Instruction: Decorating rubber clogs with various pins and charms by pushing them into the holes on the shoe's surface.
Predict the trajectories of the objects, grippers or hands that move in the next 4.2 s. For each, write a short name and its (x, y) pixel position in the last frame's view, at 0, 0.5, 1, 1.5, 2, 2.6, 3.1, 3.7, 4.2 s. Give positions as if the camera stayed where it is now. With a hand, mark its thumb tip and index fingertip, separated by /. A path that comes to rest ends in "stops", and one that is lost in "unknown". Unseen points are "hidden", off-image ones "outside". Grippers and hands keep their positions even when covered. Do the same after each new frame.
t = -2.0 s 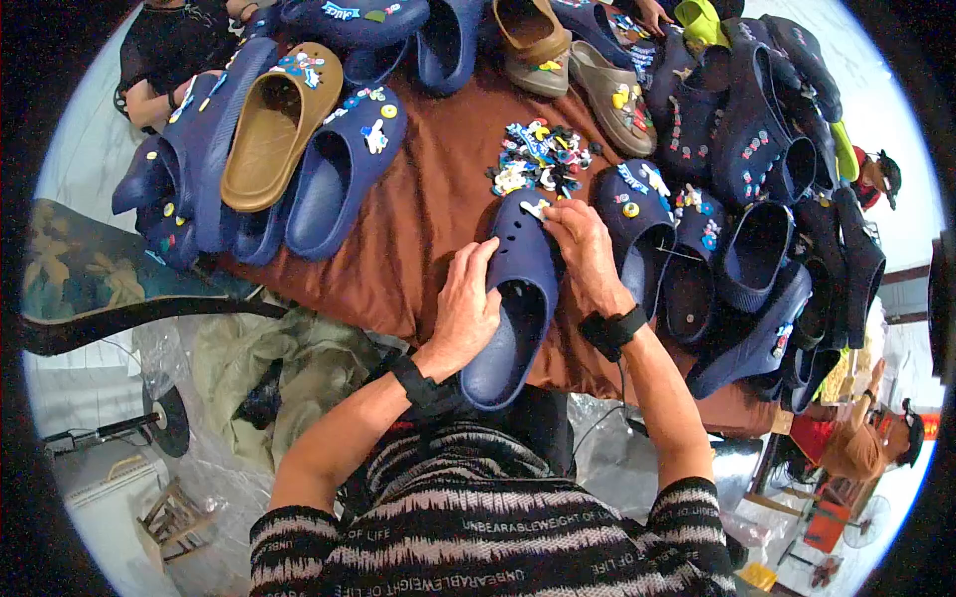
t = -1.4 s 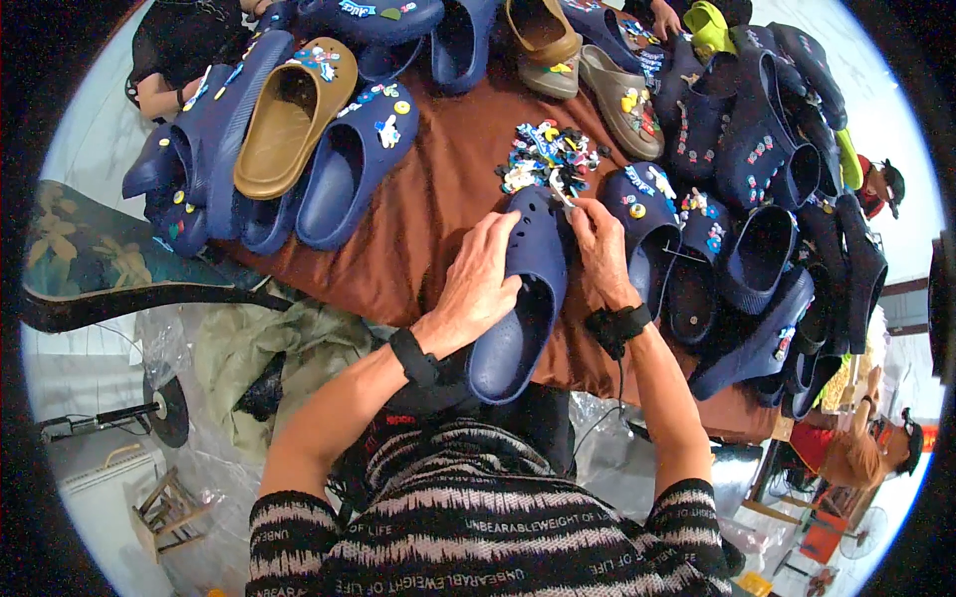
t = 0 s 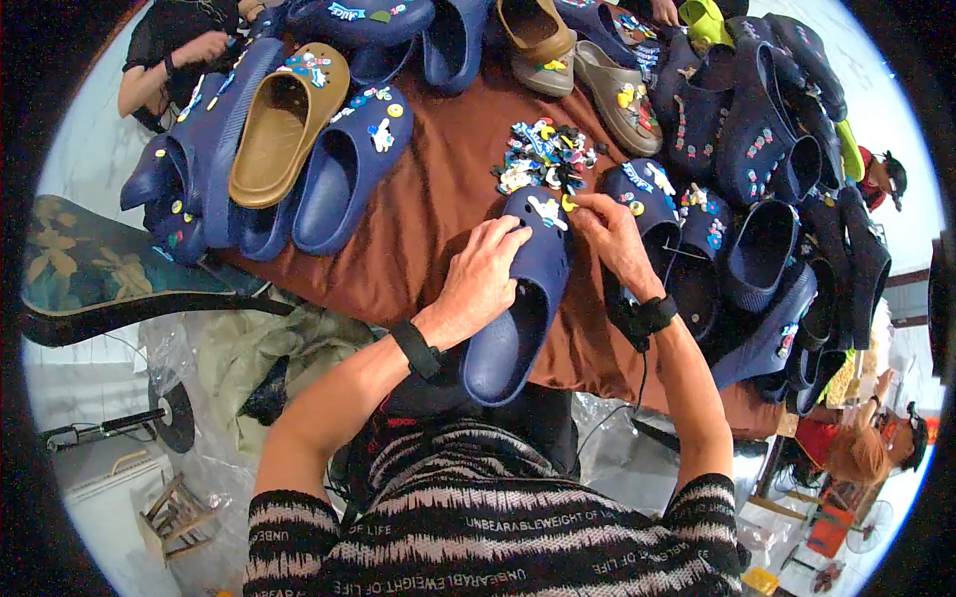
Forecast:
green charm: hidden hidden hidden (579, 197) (562, 237) stops
right hand: (574, 216)/(569, 203) (546, 224)/(551, 206) (562, 177)/(566, 167) (584, 183)/(579, 186) (562, 249)/(568, 246) (549, 246)/(554, 238) (556, 245)/(559, 237) (570, 163)/(577, 153) (563, 165)/(560, 164)

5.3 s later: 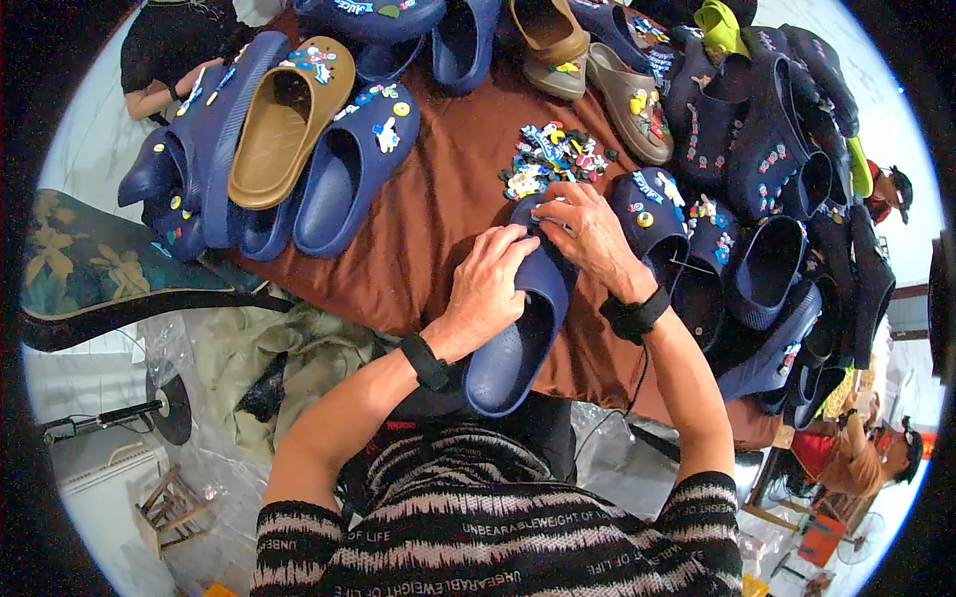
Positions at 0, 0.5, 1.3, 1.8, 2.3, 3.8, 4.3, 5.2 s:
blue Alice lettering charm: hidden hidden hidden hidden hidden (588, 170) (578, 275) (568, 273)
right hand: (546, 227)/(540, 213) (533, 220)/(541, 217) (528, 219)/(538, 210) (536, 227)/(535, 217) (555, 209)/(549, 201) (589, 172)/(585, 165) (575, 268)/(570, 261) (567, 271)/(574, 279)

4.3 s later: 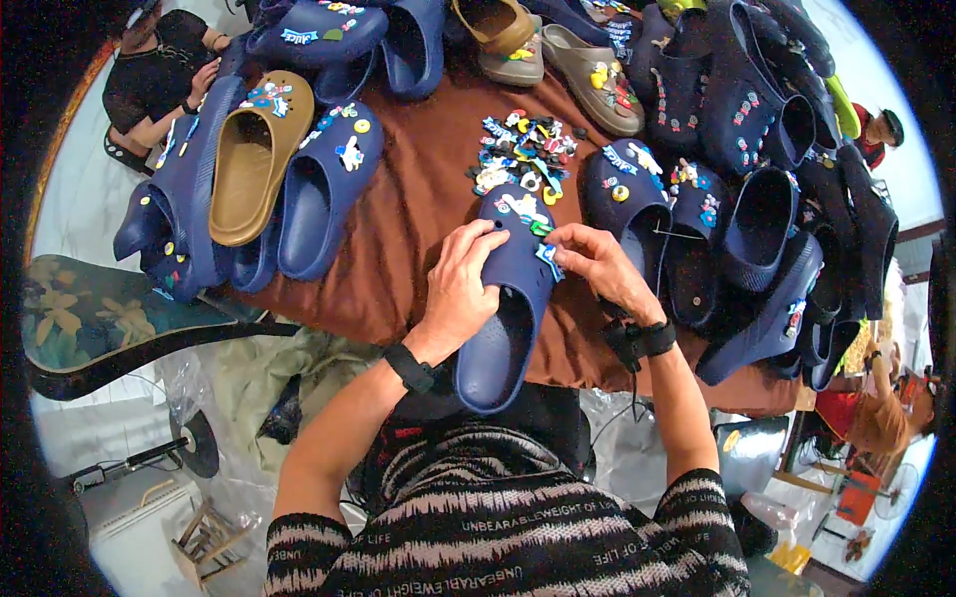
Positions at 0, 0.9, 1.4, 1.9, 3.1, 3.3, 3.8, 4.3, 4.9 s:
yellow heart charm: hidden hidden hidden hidden (560, 244) (556, 270) (540, 278) (537, 274) (531, 276)
left hand: (484, 281)/(501, 236) (481, 278)/(499, 233) (476, 280)/(494, 233) (477, 299)/(469, 245) stops
right hand: (553, 254)/(548, 248) (546, 258)/(556, 266) (550, 245)/(556, 258) (542, 199)/(551, 183) (571, 242)/(562, 242) (568, 271)/(561, 271) (546, 277)/(543, 289) (537, 272)/(549, 293) (528, 273)/(553, 294)

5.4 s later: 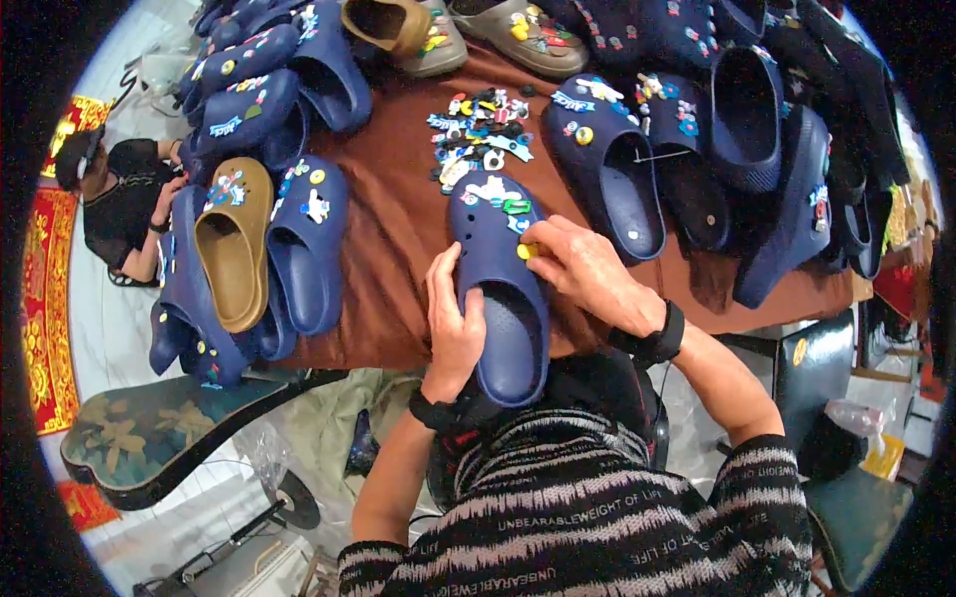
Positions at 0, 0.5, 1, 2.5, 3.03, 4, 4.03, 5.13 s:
yellow heart charm: (527, 251) (477, 222) (456, 223) (450, 224) (455, 228) (453, 230) (453, 229) (449, 223)
right hand: (532, 265)/(532, 247) (497, 215)/(501, 207) (482, 215)/(486, 204) (490, 214)/(489, 211) (499, 224)/(487, 223) (481, 218)/(482, 208) (480, 219)/(482, 209) (515, 158)/(520, 137)

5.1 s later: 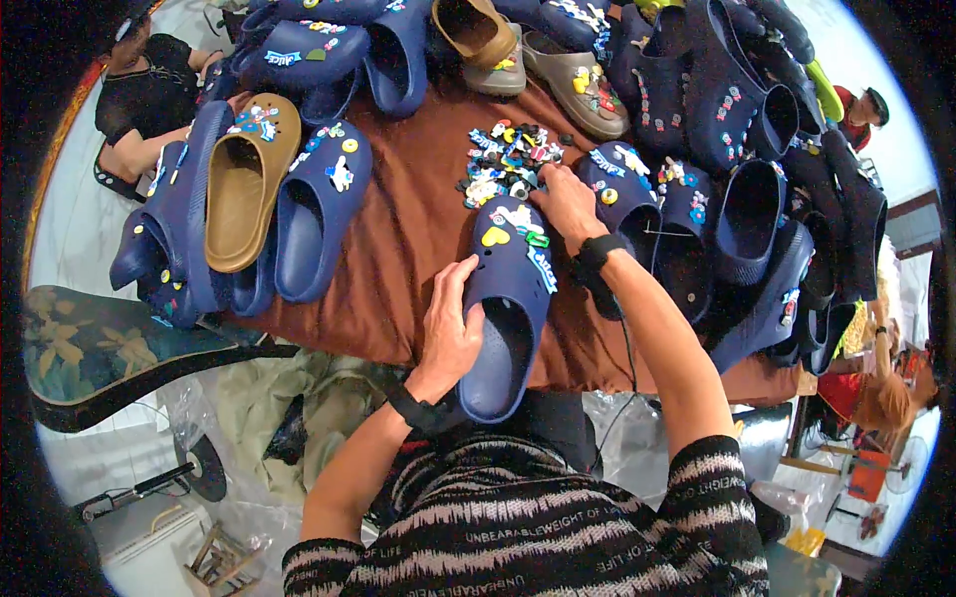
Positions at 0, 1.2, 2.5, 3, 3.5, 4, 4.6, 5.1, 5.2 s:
small round blue charm: hidden (545, 239) (525, 281) stops
small red charm: hidden hidden hidden hidden hidden (548, 187) (535, 294) (527, 293) (523, 295)
right hand: (534, 196)/(545, 178) (550, 248)/(549, 244) (533, 300)/(527, 289) (556, 211)/(550, 206) (553, 169)/(549, 158) (545, 193)/(548, 187) (530, 289)/(523, 297) (519, 290)/(527, 306) (516, 292)/(527, 306)

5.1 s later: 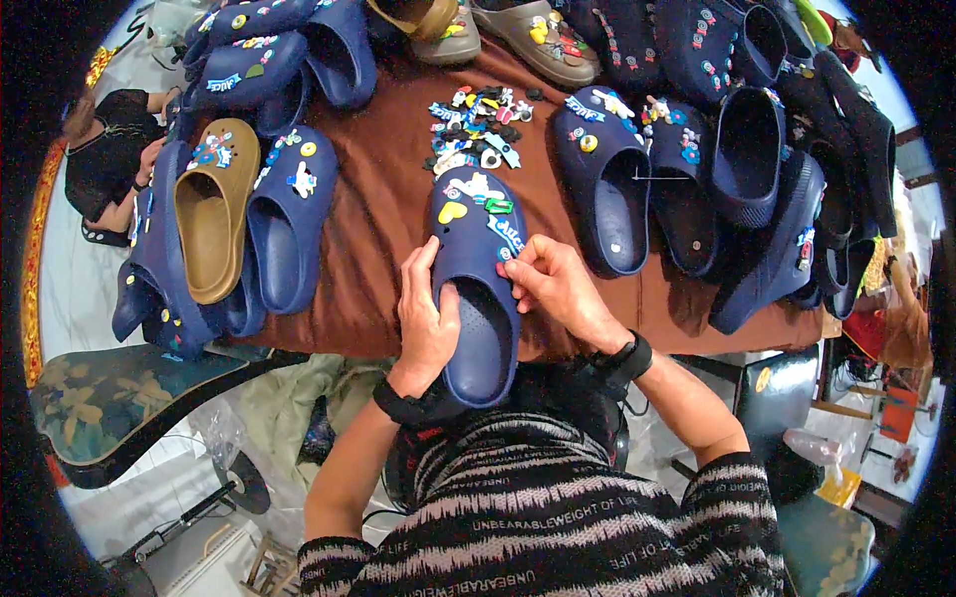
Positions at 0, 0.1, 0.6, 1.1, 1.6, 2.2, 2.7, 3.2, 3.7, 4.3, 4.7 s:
navy blue rubber clog: (478, 284) (478, 284) (475, 288) (473, 289) (472, 287) (470, 289) (472, 288) (475, 293) (472, 296) stops
small red charm: (502, 269) (498, 271) (498, 277) (480, 276) (494, 288) stops
small white and pink charm: hidden hidden hidden hidden hidden hidden hidden (509, 173) (495, 195) (467, 232) (464, 237)
left hand: (445, 284)/(433, 238) (446, 284)/(432, 238) (454, 262)/(444, 231) (453, 251)/(448, 231) (448, 253)/(450, 232) (448, 279)/(449, 248) (454, 280)/(451, 247) (462, 274)/(463, 244) (440, 277)/(444, 248) (451, 284)/(440, 254) (452, 282)/(443, 254)
right hand: (503, 263)/(515, 278) (500, 266)/(514, 278) (505, 266)/(516, 278) (484, 276)/(513, 285) (523, 206)/(536, 217) (499, 159)/(497, 146) (501, 143)/(505, 139) (510, 177)/(509, 187) (494, 202)/(498, 204) (461, 228)/(468, 226) (458, 242)/(467, 231)

